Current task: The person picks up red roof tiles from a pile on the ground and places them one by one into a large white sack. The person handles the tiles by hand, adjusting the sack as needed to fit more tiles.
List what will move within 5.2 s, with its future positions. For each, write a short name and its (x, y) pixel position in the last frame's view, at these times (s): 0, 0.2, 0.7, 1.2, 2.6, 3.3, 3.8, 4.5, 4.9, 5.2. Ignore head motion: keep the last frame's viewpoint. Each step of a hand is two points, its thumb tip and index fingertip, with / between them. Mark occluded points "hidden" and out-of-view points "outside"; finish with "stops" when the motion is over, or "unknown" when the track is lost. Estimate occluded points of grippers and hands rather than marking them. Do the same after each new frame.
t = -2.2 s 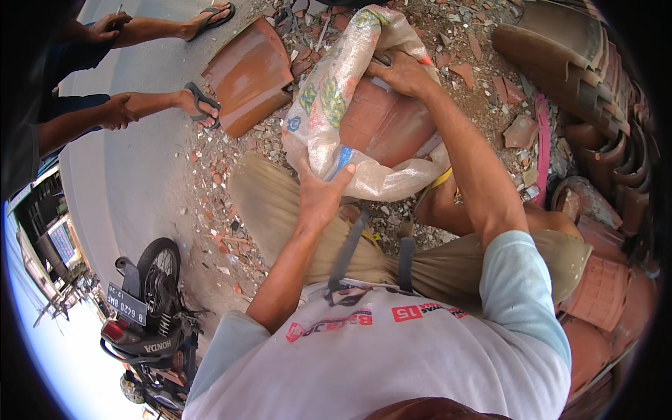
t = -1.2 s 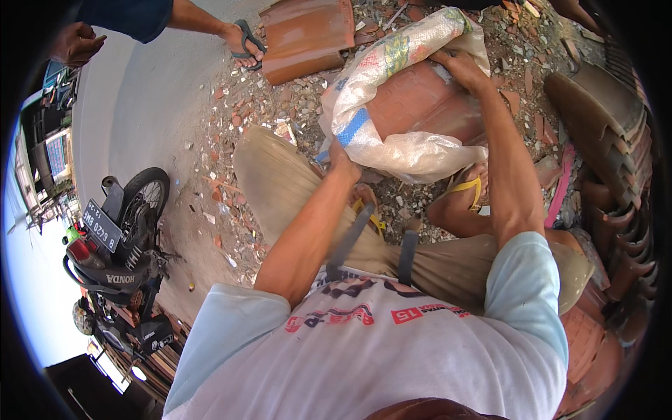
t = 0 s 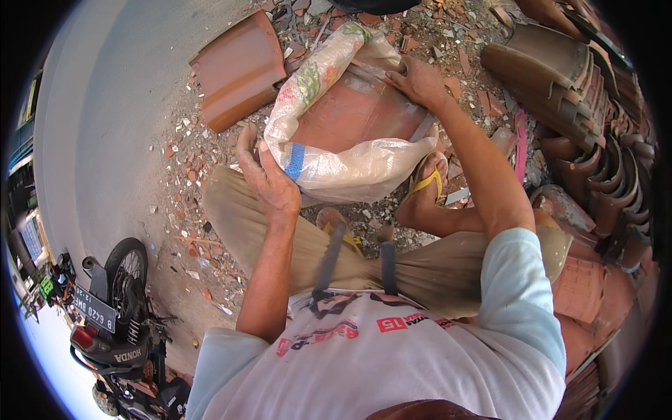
white woven sack with colored print: (341, 136) (352, 146) (361, 135) (373, 133) (350, 128) (345, 127) (348, 129) (343, 127) (339, 130) (348, 134)
bunch of red roof tiles: (359, 115) (402, 123) (387, 112) (381, 115) (336, 100) (330, 102) (350, 96) (342, 100) (341, 99) (339, 105)
left hand: (260, 141)/(246, 128) (402, 105)/(387, 82) (408, 98)/(376, 91) (404, 91)/(376, 87) (281, 83)/(283, 89) (260, 62)/(279, 73) (274, 86)/(280, 97) (278, 91)/(289, 90) (267, 87)/(281, 84) (283, 86)/(284, 88)
right hand: (385, 74)/(402, 71) (410, 91)/(431, 94) (459, 72)/(460, 79) (467, 84)/(473, 73) (317, 83)/(341, 74) (315, 74)/(337, 77) (316, 75)/(314, 62) (312, 77)/(306, 71) (306, 76)/(295, 72) (330, 84)/(342, 81)

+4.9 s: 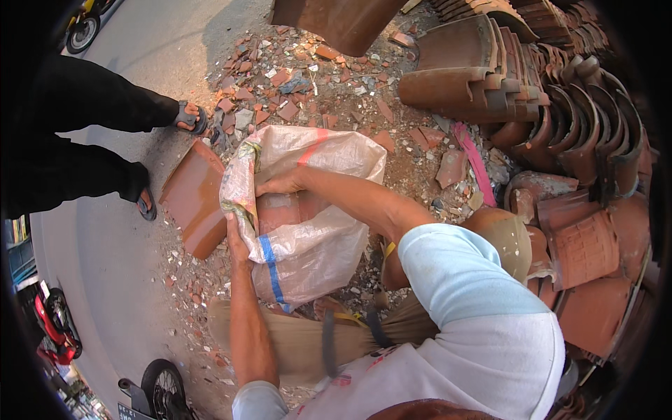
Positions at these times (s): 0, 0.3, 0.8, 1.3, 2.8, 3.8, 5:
bunch of red roof tiles: (286, 210) (289, 212) (297, 199) stops
left hand: (227, 215)/(240, 205) (240, 208)/(244, 206) (244, 211)/(242, 211) (241, 212)/(242, 214) (235, 216)/(233, 217) stops
right hand: (250, 201)/(244, 195) (276, 194)/(288, 185) (457, 91)/(467, 67) (427, 91)/(436, 73) (485, 121)/(494, 115) (492, 111)/(509, 92) (484, 87)/(489, 94)

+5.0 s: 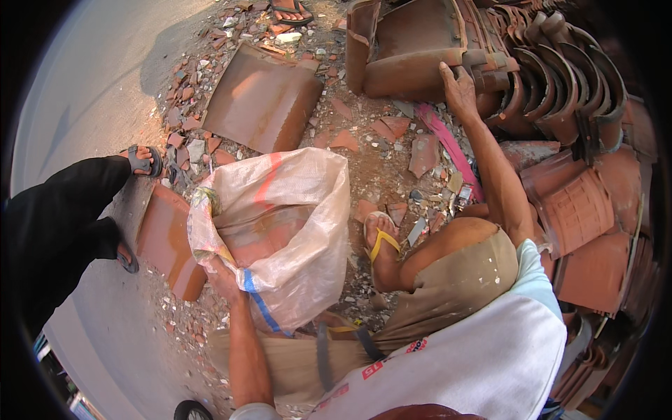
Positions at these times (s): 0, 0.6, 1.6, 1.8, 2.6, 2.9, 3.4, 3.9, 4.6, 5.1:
white woven sack with colored print: (278, 244) (286, 246) (289, 240) (293, 239) (267, 260) (292, 237) (274, 261) stops
bunch of red roof tiles: (420, 52) (420, 52) (420, 52) (385, 65) (383, 64) (354, 53) (359, 91) (294, 125) (284, 183) (244, 164)
left hand: (210, 255)/(207, 253) (209, 256)/(207, 255) (210, 252)/(208, 250) (209, 252)/(209, 250) (207, 263)/(206, 263) (213, 249)/(211, 249) (295, 145)/(264, 133) (318, 135)/(314, 132) (301, 188)/(291, 178) (174, 262)/(169, 216)
right hand: (437, 63)/(442, 68) (445, 48)/(445, 56) (439, 21)/(455, 20) (442, 22)/(460, 23) (402, 6)/outside (405, 2)/outside (378, 64)/(400, 16) (349, 102)/(340, 81) (354, 35)/(334, 44) outside

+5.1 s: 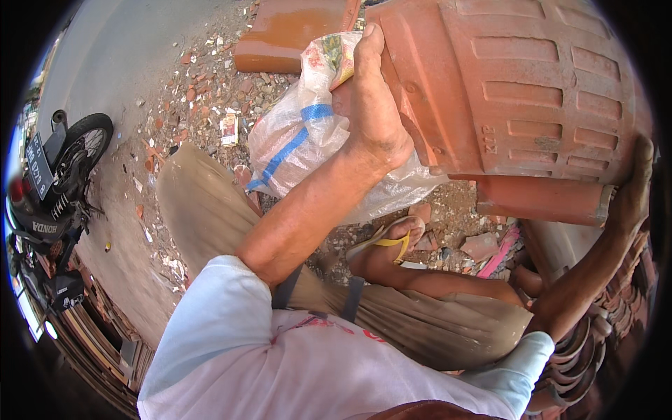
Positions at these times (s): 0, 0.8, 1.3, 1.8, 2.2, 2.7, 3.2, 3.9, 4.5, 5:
white woven sack with colored print: (315, 147) (315, 147) (325, 159) (293, 148) (295, 152) (303, 195) (301, 203) (319, 162) (327, 147) (329, 153)
bunch of red roof tiles: (509, 105) (435, 108) (459, 109) (393, 106) (379, 115) (386, 129) (368, 126) (367, 125) (369, 126) (362, 133)
left hand: (364, 27)/(409, 14) (304, 55)/(338, 53) (321, 81)/(311, 81) (258, 46)/(262, 49) (316, 181)/(297, 167) (288, 251)/(277, 228) (356, 52)/(353, 47) (431, 49)/(420, 41) (420, 105)/(396, 75) (406, 101)/(379, 83)
right hand: (639, 132)/(631, 117) (542, 94)/(530, 94) (549, 111)/(533, 112) (454, 54)/(460, 67) (414, 48)/(434, 64) (412, 61)/(437, 94) (396, 84)/(425, 95) (398, 69)/(402, 75) (457, 115)/(453, 127) (465, 114)/(472, 113)

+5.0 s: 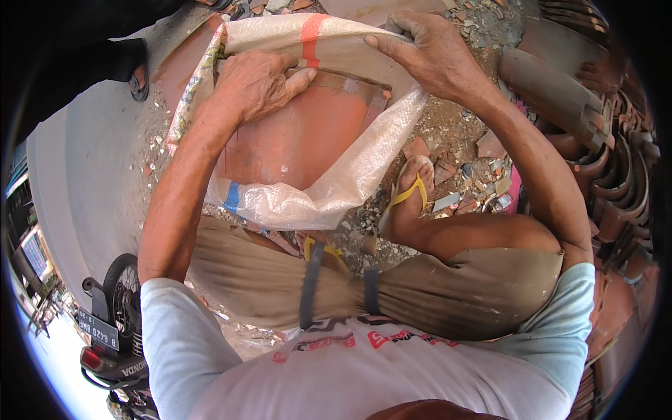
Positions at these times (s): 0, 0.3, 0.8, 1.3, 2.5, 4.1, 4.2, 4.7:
white woven sack with colored print: (304, 157) (303, 140) (294, 129) (294, 135) (271, 165) (285, 212) (299, 209) (271, 187)
bunch of red roof tiles: (299, 131) (305, 120) (274, 123) (251, 133) (251, 133) (302, 193) (303, 190) (311, 194)
left hand: (318, 72)/(289, 75) (335, 63)/(307, 68) (272, 101)/(220, 76) (263, 142)/(286, 139) (237, 227)/(261, 217) (292, 113)/(254, 79) (299, 98)/(267, 63) (274, 56)/(270, 58)
right hand: (371, 42)/(384, 34) (383, 45)/(391, 35) (351, 17)/(345, 25) (339, 58)/(348, 62) (361, 64)/(369, 61) (314, 130)/(329, 84) (310, 129)/(326, 84) (306, 136)/(318, 107)

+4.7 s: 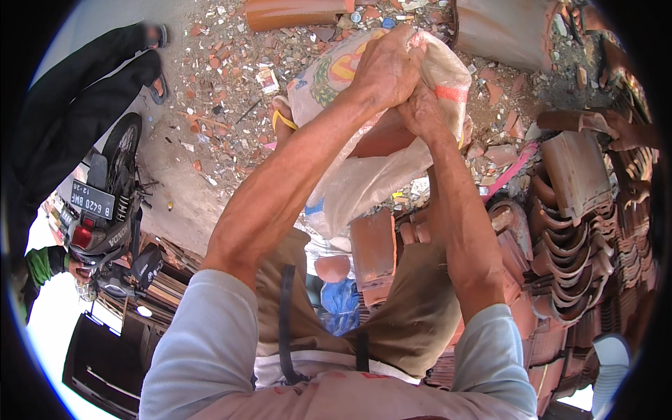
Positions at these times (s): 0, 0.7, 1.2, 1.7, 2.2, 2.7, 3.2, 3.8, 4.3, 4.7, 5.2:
white woven sack with colored print: (368, 126) (354, 112) (367, 108) (358, 104) (347, 113) (365, 118) (378, 119) (371, 124) (379, 123) (404, 125) (381, 111)
bunch of red roof tiles: (383, 136) (380, 126) (378, 119) (400, 121) (396, 127) (408, 115) (410, 115) hidden hidden hidden (415, 132)
left hand: (418, 45)/(407, 31) (438, 77)/(429, 64) (323, 100)/(324, 92) (342, 157)/(334, 135) (309, 172)/(314, 157) (283, 89)/(276, 91) (301, 83)/(316, 86) (291, 99)/(307, 101) (284, 114)/(302, 108) (292, 83)/(309, 85) (354, 153)/(335, 111)
right hand: (390, 88)/(404, 66) (390, 61)/(392, 57) (367, 57)/(375, 50) (388, 82)/(401, 75) (394, 73)/(404, 56) (394, 59)/(404, 48) (398, 65)/(408, 56) (401, 61)/(413, 51) (409, 38)/(420, 31) (424, 66)/(436, 55) (419, 116)/(438, 104)

